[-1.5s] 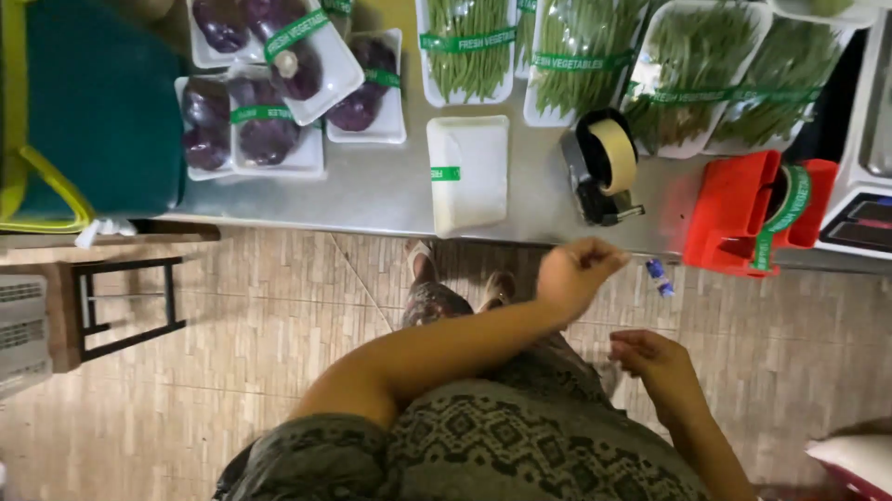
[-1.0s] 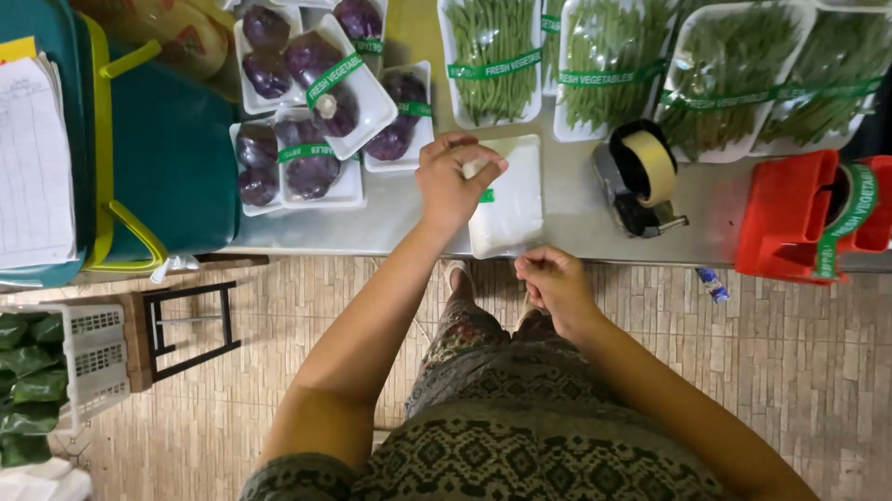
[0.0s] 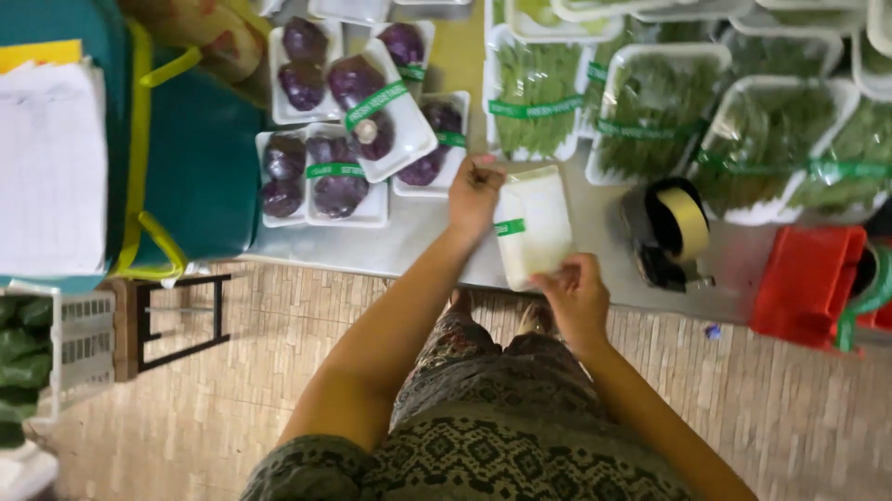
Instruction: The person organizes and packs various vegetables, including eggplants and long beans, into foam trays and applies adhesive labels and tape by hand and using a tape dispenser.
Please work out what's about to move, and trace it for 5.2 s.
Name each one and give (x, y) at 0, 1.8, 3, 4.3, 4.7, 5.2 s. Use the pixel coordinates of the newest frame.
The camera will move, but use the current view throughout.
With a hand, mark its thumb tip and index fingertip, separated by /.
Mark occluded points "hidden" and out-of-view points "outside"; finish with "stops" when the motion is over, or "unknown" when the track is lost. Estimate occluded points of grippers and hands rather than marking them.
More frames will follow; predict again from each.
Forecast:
wrapped foam tray of purple vegetables: (532, 225) hidden hidden (305, 85) stops
wrapped foam tray of purple vegetables: (304, 68) (303, 57) (202, 66) (516, 221) stops
left hand: (497, 174)/(489, 162) (268, 17)/(297, 58) (80, 59)/(161, 65) (619, 320)/(615, 287) (685, 305)/(679, 270) (675, 295)/(672, 277)

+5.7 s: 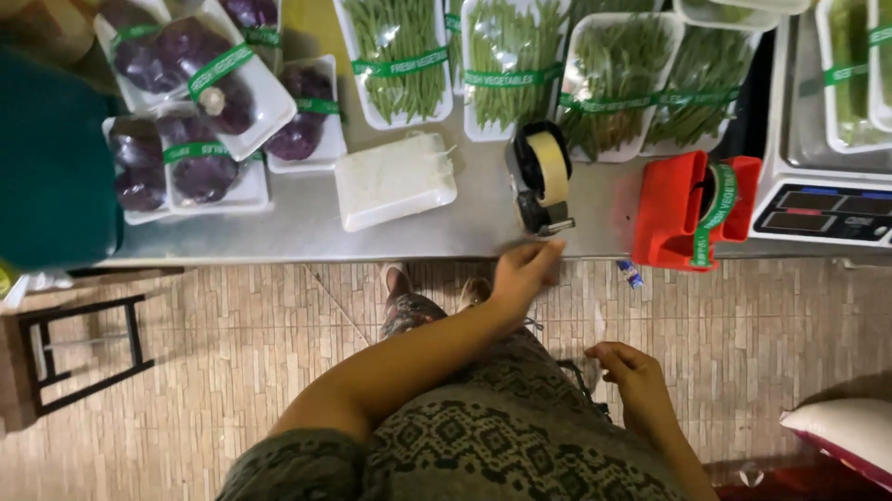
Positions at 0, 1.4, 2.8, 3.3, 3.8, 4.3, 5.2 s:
clear tape strip: (580, 296) (391, 172) hidden hidden hidden hidden hidden
clear tape strip: hidden hidden hidden (580, 284) (579, 301) (559, 314) (366, 139)
left hand: (561, 246)/(557, 262) (328, 177)/(326, 178) (529, 260)/(508, 240) (555, 236)/(548, 220) (563, 243)/(564, 254) (530, 261)/(533, 262) (302, 172)/(301, 154)
right hand: (599, 348)/(587, 355) (455, 162)/(457, 150) (549, 203)/(555, 209) (603, 325)/(601, 332) (598, 358)/(592, 364) (587, 368)/(588, 376) (420, 119)/(429, 113)

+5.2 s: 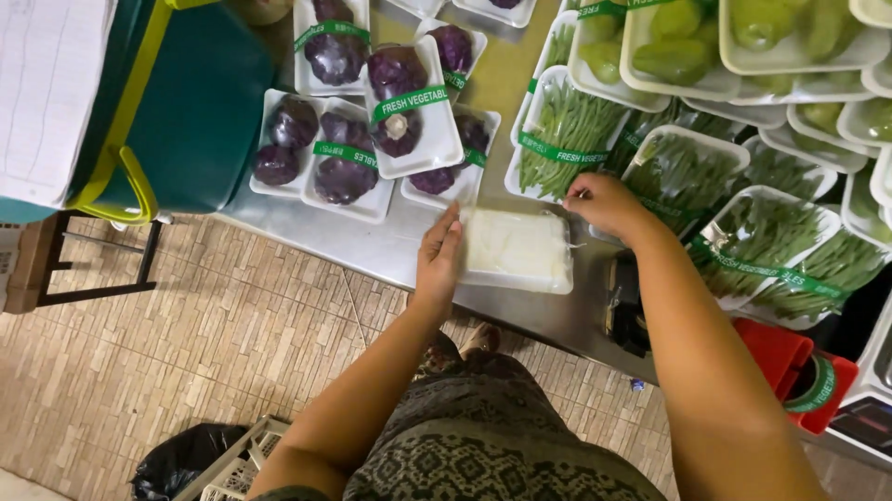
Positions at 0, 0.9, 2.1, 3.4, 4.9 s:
wrapped foam tray of purple vegetables: (514, 249) (514, 250) (501, 286) (506, 271) (506, 256)
left hand: (455, 225)/(455, 205) (454, 218)/(462, 210) (471, 233)/(466, 221) (457, 246)/(455, 226) (531, 272)/(526, 269)
right hand: (561, 205)/(567, 200) (568, 203)/(563, 207) (560, 301)/(553, 286) (551, 306)/(566, 273) (553, 258)/(552, 262)

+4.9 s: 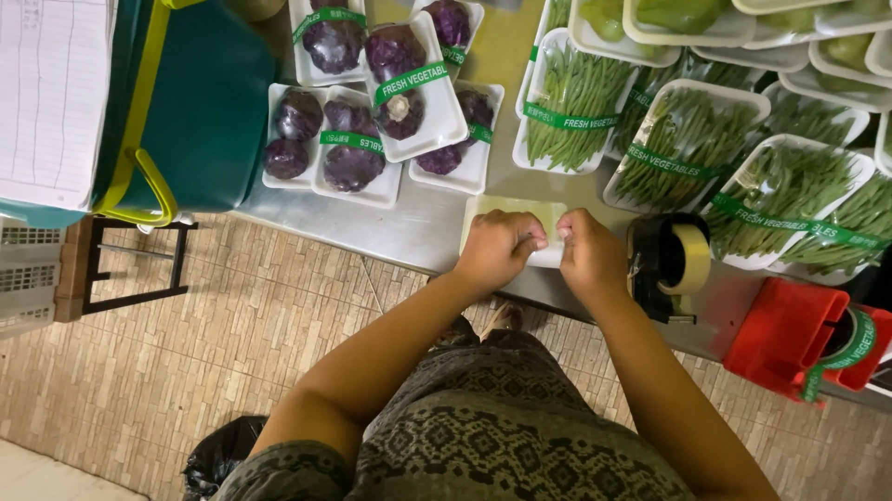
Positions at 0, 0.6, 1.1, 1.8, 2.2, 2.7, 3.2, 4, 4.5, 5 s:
wrapped foam tray of purple vegetables: (519, 230) (534, 233) (540, 230) (527, 233) (519, 230) (519, 230) (519, 230) (519, 230) (521, 232) (521, 238)
clear tape strip: hidden hidden hidden hidden hidden (687, 370) (683, 372) (606, 304) (524, 236) (524, 250)
left hand: (544, 242)/(539, 240) (541, 236)/(535, 205) (540, 222)/(543, 207) (552, 281)/(545, 212) (662, 351)/(657, 308) (662, 328)/(655, 307) (692, 339)/(685, 344) (579, 285)/(585, 283) (488, 230)/(487, 234) (493, 245)/(458, 238)
right hand: (566, 226)/(565, 230) (567, 231)/(570, 222) (559, 225)/(575, 210) (715, 311)/(721, 303) (682, 299)/(677, 303) (706, 422)/(694, 423) (684, 412)/(672, 413) (645, 356)/(637, 344) (562, 250)/(573, 259) (549, 257)/(591, 267)

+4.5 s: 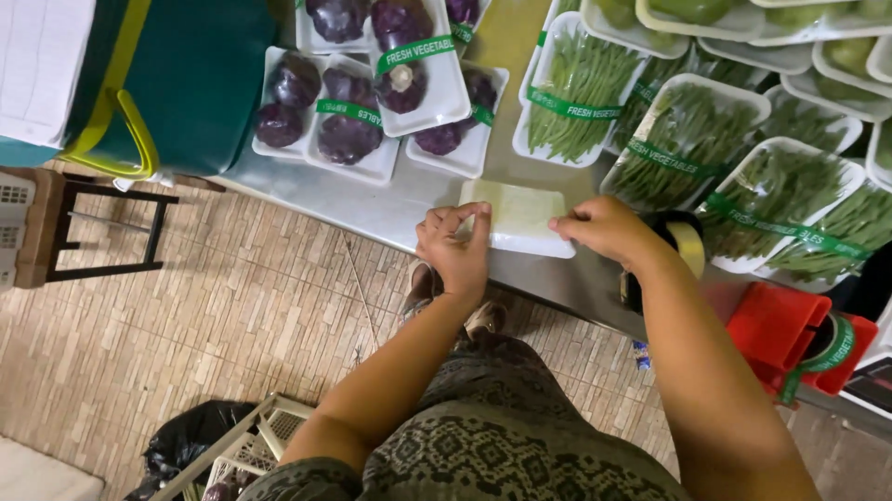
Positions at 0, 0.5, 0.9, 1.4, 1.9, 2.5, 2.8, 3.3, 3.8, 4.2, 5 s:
wrapped foam tray of purple vegetables: (517, 217) (516, 224) (518, 233) (536, 217) (521, 243) stops
green printed label strip: hidden hidden hidden hidden hidden hidden (808, 432) (766, 476) (748, 477) (746, 476) (539, 258)
left hand: (485, 208)/(483, 213) (488, 227)/(453, 217) (498, 229)/(470, 214) (483, 217)/(475, 218) (508, 296)/(505, 280) (772, 408)/(766, 379) (767, 404)/(758, 377) (799, 417)/(786, 415) (786, 419)/(773, 420) (775, 408)/(760, 424) (549, 192)/(547, 188)
right hand: (558, 234)/(568, 245) (545, 241)/(585, 256) (554, 252)/(573, 228) (585, 239)/(593, 227) (623, 320)/(638, 313) (787, 368)/(772, 370) (801, 473)/(793, 478) outside outside outside (532, 341)/(547, 311)

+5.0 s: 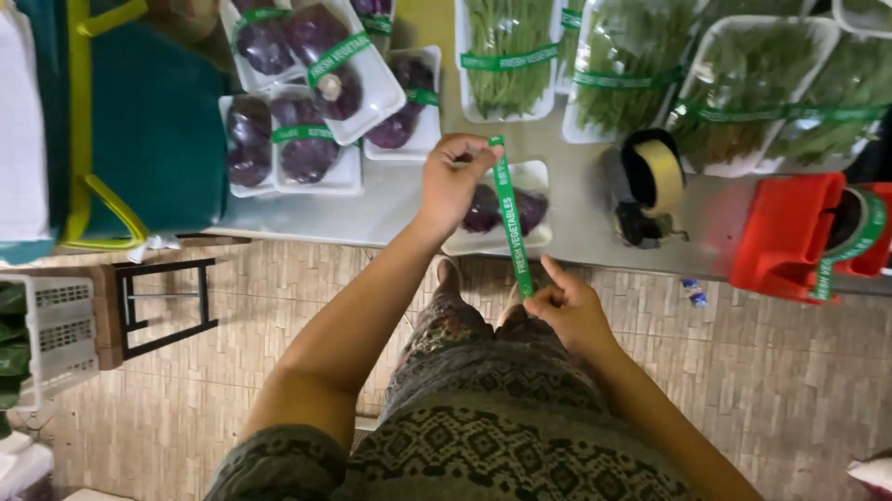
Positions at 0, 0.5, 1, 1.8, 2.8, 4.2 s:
wrapped foam tray of purple vegetables: (498, 209) (498, 209) (498, 209) (508, 221) (494, 231) (217, 55)
green printed label strip: (510, 217) (500, 209) (502, 205) (509, 221) (499, 239) (219, 50)
left hand: (496, 149)/(494, 146) (493, 147)/(491, 141) (493, 159)/(490, 155) (491, 176)/(484, 171) (454, 180)/(479, 201) (141, 26)/(208, 69)
right hand: (528, 300)/(540, 267) (505, 290)/(516, 280) (501, 263)/(505, 256) (516, 270)/(523, 272) (539, 270)/(538, 241) outside

